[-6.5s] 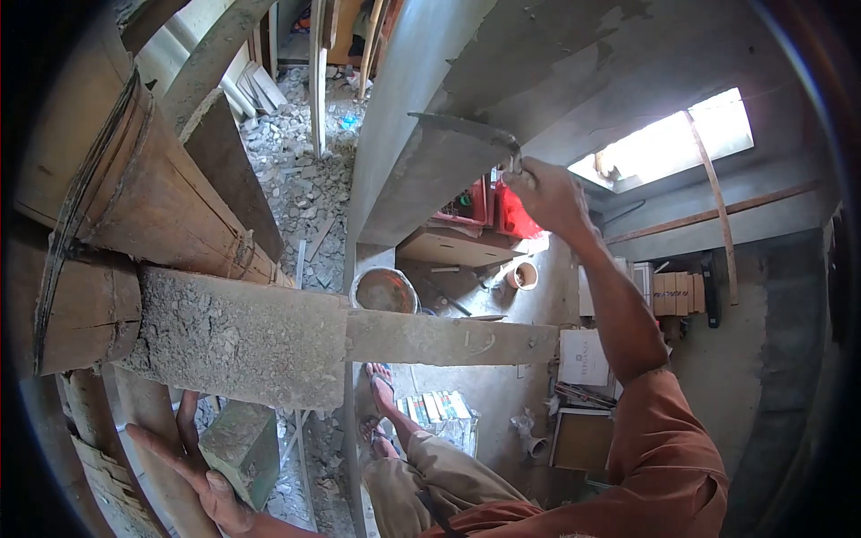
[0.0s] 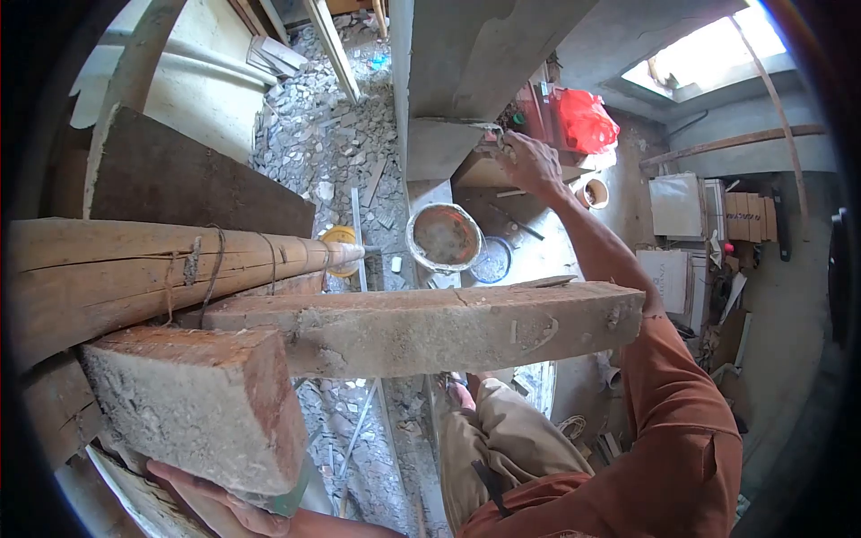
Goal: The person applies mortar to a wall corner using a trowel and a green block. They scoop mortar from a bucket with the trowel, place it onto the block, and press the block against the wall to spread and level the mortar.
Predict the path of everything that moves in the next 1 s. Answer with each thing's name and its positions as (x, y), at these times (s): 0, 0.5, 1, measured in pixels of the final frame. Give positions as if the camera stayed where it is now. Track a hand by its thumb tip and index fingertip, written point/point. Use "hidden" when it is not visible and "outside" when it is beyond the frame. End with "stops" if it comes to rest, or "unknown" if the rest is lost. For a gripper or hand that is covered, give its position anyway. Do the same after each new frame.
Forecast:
metal trowel: (471, 126) (489, 122) hidden
right hand: (496, 154)/(504, 144) (526, 163)/(537, 151) (474, 176)/(477, 159)

